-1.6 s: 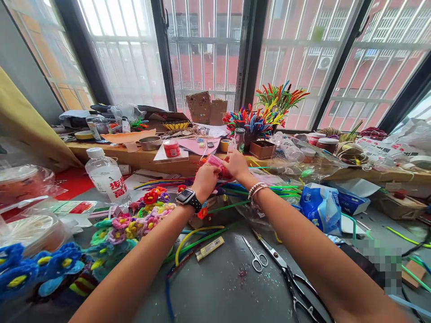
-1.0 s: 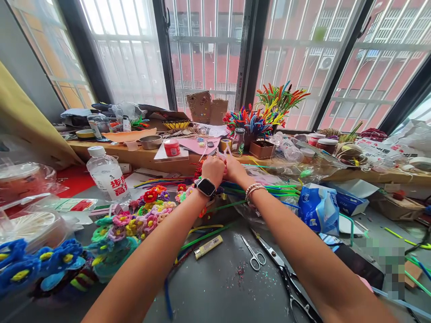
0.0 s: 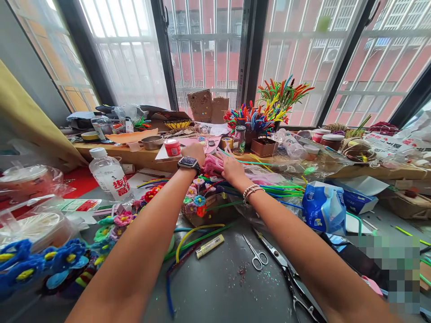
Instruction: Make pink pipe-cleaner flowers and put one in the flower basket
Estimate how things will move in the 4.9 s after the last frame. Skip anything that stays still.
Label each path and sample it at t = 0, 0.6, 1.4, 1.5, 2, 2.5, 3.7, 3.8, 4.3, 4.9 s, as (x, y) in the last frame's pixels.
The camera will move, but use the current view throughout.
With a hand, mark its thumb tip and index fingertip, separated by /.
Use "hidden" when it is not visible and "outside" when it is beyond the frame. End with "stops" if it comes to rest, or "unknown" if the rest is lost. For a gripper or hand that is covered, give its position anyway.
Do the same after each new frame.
bag of pink pipe cleaners: (214, 164) (215, 164) (221, 165) (222, 165) (221, 163) (223, 164) (219, 161) (219, 161) (224, 163) (227, 167)
left hand: (201, 152)/(198, 151) (203, 166)/(197, 166) (220, 158)/(217, 156) (222, 155)/(219, 155) (219, 154)/(219, 156) (219, 155)/(221, 157) (211, 149)/(212, 152) (211, 149)/(211, 154) (220, 150)/(218, 151) (223, 165)/(219, 152)
right hand: (224, 170)/(223, 162) (226, 168)/(225, 162) (229, 165)/(229, 168) (229, 166)/(229, 168) (230, 167)/(229, 166) (229, 169)/(228, 168) (228, 168)/(228, 167) (229, 169)/(228, 167) (231, 146)/(227, 152) (224, 153)/(224, 155)

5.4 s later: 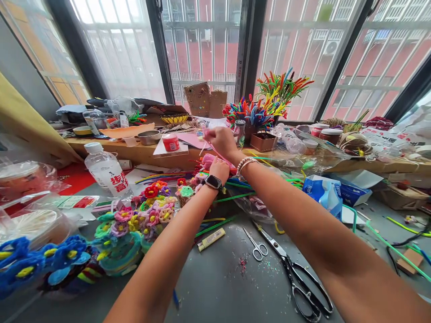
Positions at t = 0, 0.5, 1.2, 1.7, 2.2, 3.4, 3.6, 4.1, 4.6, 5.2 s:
bag of pink pipe cleaners: (215, 161) (225, 159) (227, 164) (227, 164) (235, 163) (236, 166) (235, 163) (234, 163) (232, 164) (230, 163)
bunch of pink pipe cleaners: (208, 144) (167, 93) (247, 217) (207, 204) (218, 149) (203, 160) (205, 154) (209, 150) (212, 144) (212, 148)
left hand: (226, 166)/(229, 167) (234, 170)/(233, 164) (232, 213)/(238, 211) (207, 175)/(211, 189) (226, 152)/(226, 155) (228, 160)/(226, 164) (228, 160)/(227, 163) (229, 160)/(227, 161) (224, 159)/(223, 159) (222, 161)/(217, 159)
right hand: (209, 137)/(209, 142) outside/(213, 30) (293, 223)/(293, 220) (271, 190)/(263, 195) (239, 172)/(239, 164) unknown

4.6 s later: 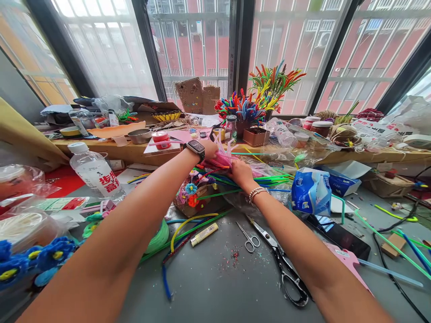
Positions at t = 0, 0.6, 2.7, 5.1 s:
bag of pink pipe cleaners: (223, 160) (220, 160) (212, 154) (226, 163)
bunch of pink pipe cleaners: (202, 141) (203, 145) (191, 144) (204, 133)
left hand: (215, 155)/(214, 155) (213, 157)/(208, 156) (191, 133)/(198, 135) (213, 131)/(218, 141)
right hand: (227, 172)/(231, 164) (227, 174)/(231, 164) (222, 146)/(223, 153) (228, 173)/(233, 162)

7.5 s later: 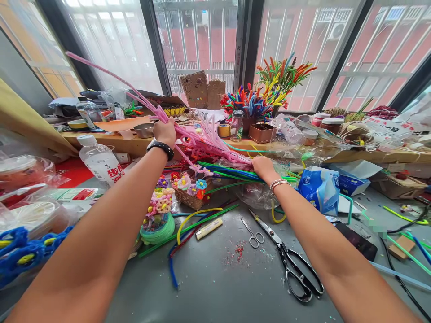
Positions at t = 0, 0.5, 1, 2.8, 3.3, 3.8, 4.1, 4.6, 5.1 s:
bag of pink pipe cleaners: hidden (228, 157) (214, 147) (234, 159) (218, 151) (228, 154) (232, 156) (229, 156) (215, 153)
bunch of pink pipe cleaners: (172, 126) (177, 126) (173, 129) (188, 131) (191, 129) (175, 121) (156, 115) (125, 108) (154, 112)
left hand: (174, 111)/(178, 121) (183, 115)/(185, 125) (178, 120)/(182, 124) (201, 132)/(192, 136) (203, 130)/(202, 132) (182, 120)/(183, 120) (154, 104)/(161, 106) (93, 89)/(115, 94) (131, 87)/(147, 97)

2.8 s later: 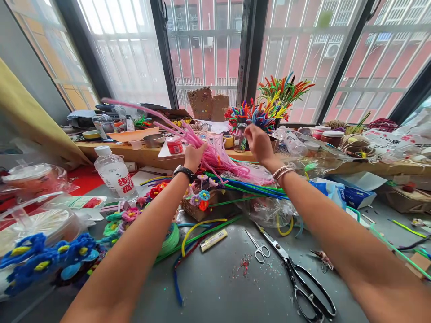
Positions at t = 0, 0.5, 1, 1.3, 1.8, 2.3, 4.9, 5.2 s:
bag of pink pipe cleaners: (239, 170) (224, 162) (233, 165) (237, 166) (235, 167) (221, 164) hidden (227, 167)
bunch of pink pipe cleaners: (196, 144) (199, 141) (184, 134) (167, 128) (141, 123) (167, 127) (224, 156) (223, 156)
left hand: (208, 144)/(200, 148) (209, 142)/(209, 144) (191, 133)/(192, 133) (166, 119)/(173, 121) (116, 107)/(134, 111) (149, 106)/(162, 115) (223, 167)/(219, 165) (219, 166)/(216, 162)
right hand: (247, 133)/(243, 133) (232, 170)/(229, 171) (251, 176)/(248, 176) (254, 177)/(251, 177) (252, 178)/(249, 175) (225, 155)/(224, 156) unknown

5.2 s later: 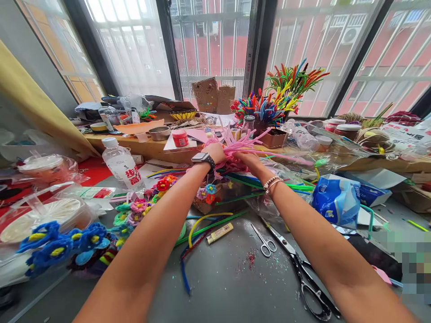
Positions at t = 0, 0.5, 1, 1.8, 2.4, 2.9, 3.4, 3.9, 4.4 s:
bunch of pink pipe cleaners: (230, 149) (225, 150) (200, 130) (205, 159) (244, 183) (251, 176) (247, 176) (245, 178) (239, 168)
left hand: (225, 159)/(222, 155) (227, 162)/(219, 162) (213, 145)/(209, 146) (185, 140)/(195, 149) (245, 172)/(251, 182) (252, 179)/(255, 177) (219, 188)/(221, 185) (220, 200)/(221, 195) (194, 183)/(196, 178)
right hand: (235, 155)/(234, 161) (238, 150)/(235, 153) (240, 153)/(240, 152) (246, 176)/(242, 169) (267, 176)/(264, 177) (283, 163)/(281, 164) (280, 157)/(280, 161) (273, 160)/(276, 163) (281, 165)/(278, 166)

